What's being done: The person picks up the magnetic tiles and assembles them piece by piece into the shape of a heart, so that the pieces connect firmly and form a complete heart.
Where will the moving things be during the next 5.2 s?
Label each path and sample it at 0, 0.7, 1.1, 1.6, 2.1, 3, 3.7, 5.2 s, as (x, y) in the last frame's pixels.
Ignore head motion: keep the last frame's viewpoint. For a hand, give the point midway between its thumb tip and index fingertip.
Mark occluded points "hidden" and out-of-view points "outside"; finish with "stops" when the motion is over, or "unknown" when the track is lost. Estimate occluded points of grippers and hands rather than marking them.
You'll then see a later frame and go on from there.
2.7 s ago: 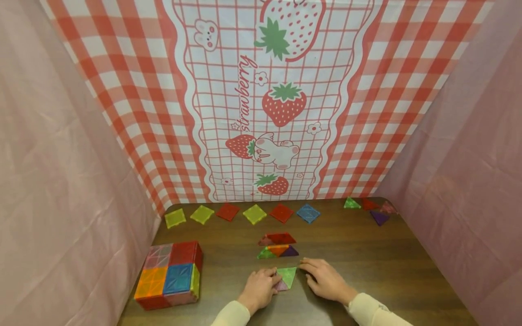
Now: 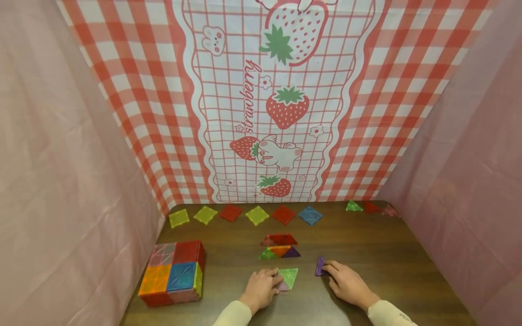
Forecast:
pink triangle tile: (282, 285) (281, 285) (279, 285) (274, 273) (272, 271) stops
green triangle tile: (290, 275) (289, 276) (288, 276) (285, 269) stops
purple triangle tile: (321, 267) (301, 281) (301, 281) (296, 271) stops
green triangle tile: (353, 207) (353, 207) (353, 207) (353, 207) (353, 207) (353, 207) (354, 205) (320, 282)
left hand: (286, 283) (285, 281) (281, 281) (276, 272) (273, 269) (273, 271) (271, 272) (275, 294)
right hand: (329, 271) (305, 277) (304, 279) (301, 269) (300, 268) (338, 231) (348, 212) (325, 283)

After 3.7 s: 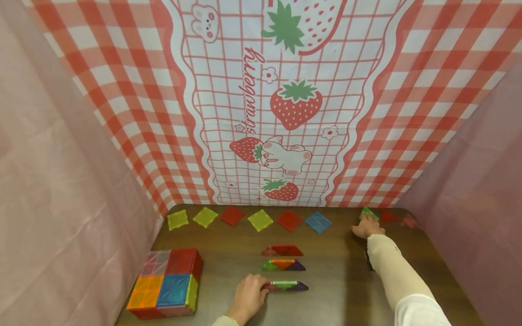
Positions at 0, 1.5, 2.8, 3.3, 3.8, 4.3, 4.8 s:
green triangle tile: (369, 215) (327, 306) (283, 316) (284, 312) (285, 305) (284, 311) (283, 317)
red triangle tile: (389, 216) (389, 216) (389, 216) (389, 216) (390, 217) (375, 231) (357, 266)
left hand: (273, 288) (276, 313) (284, 316) (285, 316) (286, 314) (286, 316) (287, 321)
right hand: (361, 221) (332, 304) (319, 293) (377, 230) (379, 222) (373, 241) (363, 273)

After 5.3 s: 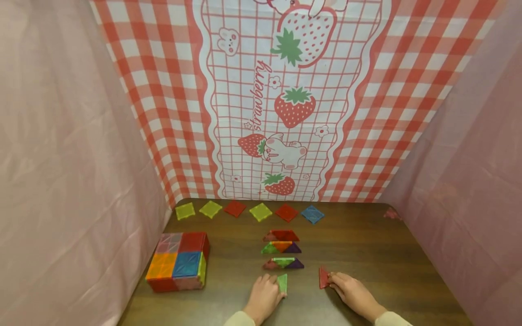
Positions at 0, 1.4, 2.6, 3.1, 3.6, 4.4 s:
red triangle tile: (324, 278) (293, 285) hidden hidden (294, 282) (290, 286)
pink triangle tile: (391, 213) (391, 213) (391, 214) (391, 214) (374, 226) (341, 264)
right hand: (332, 282) (303, 287) (381, 217) (377, 218) (368, 232) (343, 266)

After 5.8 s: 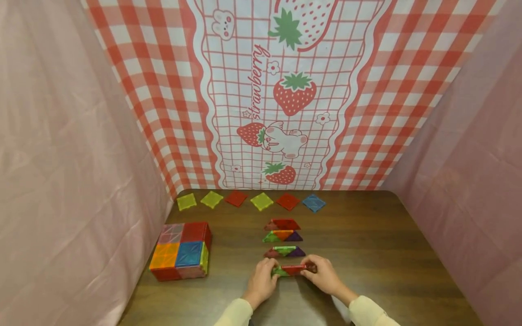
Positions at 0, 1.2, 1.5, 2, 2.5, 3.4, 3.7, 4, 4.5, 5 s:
blue square tile: (314, 203) (314, 203) (314, 203) (314, 203) (314, 203) (325, 226) (323, 230) (326, 239) (331, 248) (314, 256)
left hand: (283, 270) (292, 268) (292, 267) (291, 268) (292, 269) (292, 269) (292, 270) (289, 270) (294, 268) (295, 267)
right hand: (305, 267) (321, 247) (329, 209) (319, 214) (317, 217) (328, 233) (325, 228) (330, 237) (331, 246) (315, 254)

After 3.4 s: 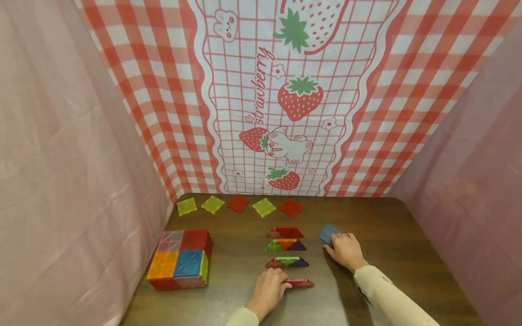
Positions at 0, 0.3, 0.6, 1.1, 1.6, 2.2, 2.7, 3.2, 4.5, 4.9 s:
pink triangle tile: (274, 264) (274, 264) (274, 264) (274, 264) (274, 264) (274, 264) (276, 263) (277, 264) (286, 265) (287, 264)
blue square tile: (329, 235) (328, 238) (331, 248) (336, 260) (319, 268) (316, 266) (316, 266) (316, 267) (319, 271) (317, 272)
left hand: (294, 282) (294, 282) (292, 282) (297, 280) (298, 279) (297, 278) (279, 260) (282, 263) (289, 262) (290, 262)
right hand: (332, 243) (329, 237) (334, 246) (336, 257) (319, 265) (315, 263) (316, 264) (316, 264) (319, 269) (317, 269)

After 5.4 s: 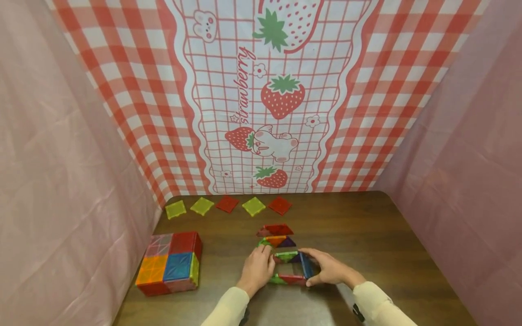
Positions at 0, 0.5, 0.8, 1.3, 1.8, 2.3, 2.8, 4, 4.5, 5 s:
yellow-green square tile: (254, 206) (254, 206) (254, 206) (248, 216) (243, 227) (239, 236) (260, 238) (292, 267) stops
left hand: (275, 253) (257, 223) (256, 221) unknown

